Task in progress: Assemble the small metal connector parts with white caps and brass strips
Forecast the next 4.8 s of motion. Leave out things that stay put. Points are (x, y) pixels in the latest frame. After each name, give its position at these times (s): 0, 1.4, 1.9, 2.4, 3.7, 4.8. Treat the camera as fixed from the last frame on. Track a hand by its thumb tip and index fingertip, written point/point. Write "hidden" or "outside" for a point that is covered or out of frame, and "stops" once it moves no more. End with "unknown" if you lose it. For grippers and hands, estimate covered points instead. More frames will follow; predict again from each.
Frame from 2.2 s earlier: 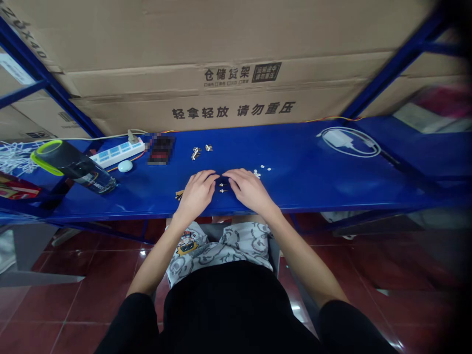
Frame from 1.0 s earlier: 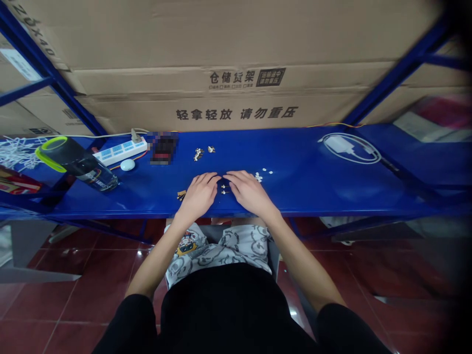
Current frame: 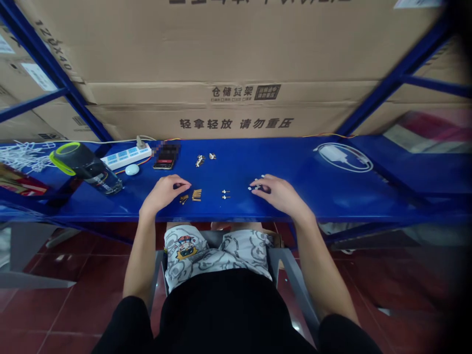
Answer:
thin brass strip: hidden (206, 178) (224, 182) (226, 185) (230, 185) (226, 185)
left hand: (191, 186)/(193, 187) (202, 176)/(204, 180) (220, 181)/(223, 184) (226, 186)/(225, 187) stops
right hand: (254, 190)/(251, 186) (240, 187)/(236, 184) (230, 189)/(230, 184) (230, 187)/(231, 184) (236, 188)/(238, 187) (230, 186)/(230, 187)

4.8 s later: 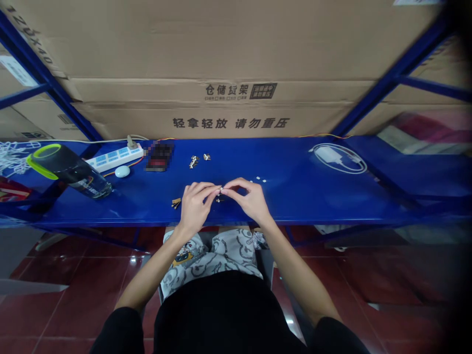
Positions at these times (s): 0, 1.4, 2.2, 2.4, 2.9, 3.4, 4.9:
left hand: (219, 190)/(222, 189) (210, 194)/(216, 189) (211, 194)/(218, 193) (216, 195)/(219, 194) (216, 195)/(218, 196) (211, 192)/(217, 190) (211, 194)/(217, 188)

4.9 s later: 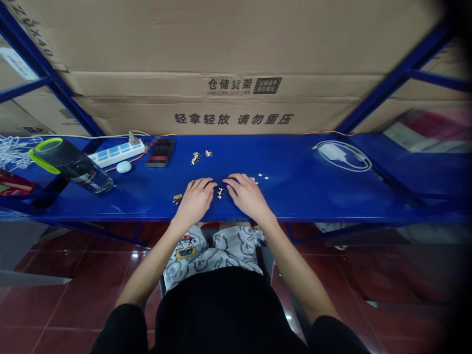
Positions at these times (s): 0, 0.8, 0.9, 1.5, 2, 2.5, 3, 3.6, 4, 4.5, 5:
thin brass strip: hidden hidden hidden hidden (192, 191) (192, 185) (206, 180) (218, 183) (220, 183) stops
small white cap: hidden hidden hidden hidden hidden (251, 177) (237, 176) (221, 183) (222, 182) (226, 182) (228, 183)
left hand: (212, 190)/(218, 185) (212, 190)/(218, 185) (212, 190)/(218, 185) (204, 182)/(209, 179) (190, 187)/(191, 189) (188, 184)/(189, 187) (202, 179)/(203, 180) (216, 184)/(219, 184) stops
right hand: (230, 185)/(223, 181) (230, 185)/(222, 181) (230, 186)/(223, 181) (259, 174)/(255, 172) (255, 176)/(254, 179) (253, 177)/(254, 180) (241, 175)/(240, 176) (221, 189)/(220, 184) (223, 186)/(222, 181) (227, 182)/(227, 181) (228, 184)/(228, 182)

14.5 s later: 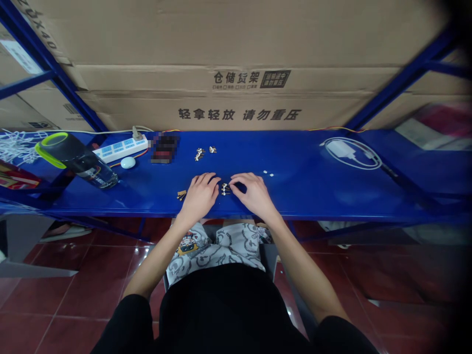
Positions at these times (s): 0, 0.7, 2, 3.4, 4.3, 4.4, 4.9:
thin brass strip: hidden hidden hidden (195, 190) (199, 185) (198, 184) (207, 180)
small white cap: hidden hidden hidden hidden (250, 180) (243, 187) (236, 184)
left hand: (217, 185)/(221, 179) (216, 185)/(221, 179) (210, 181)/(213, 167) (196, 176)/(199, 171) (195, 181)/(197, 183) (195, 180)/(197, 183) (203, 180)/(206, 181)
right hand: (233, 184)/(230, 186) (238, 188)/(227, 178) (219, 173)/(213, 175) (260, 178)/(257, 177) (250, 177)/(250, 181) (245, 178)/(243, 179) (239, 183)/(237, 187)

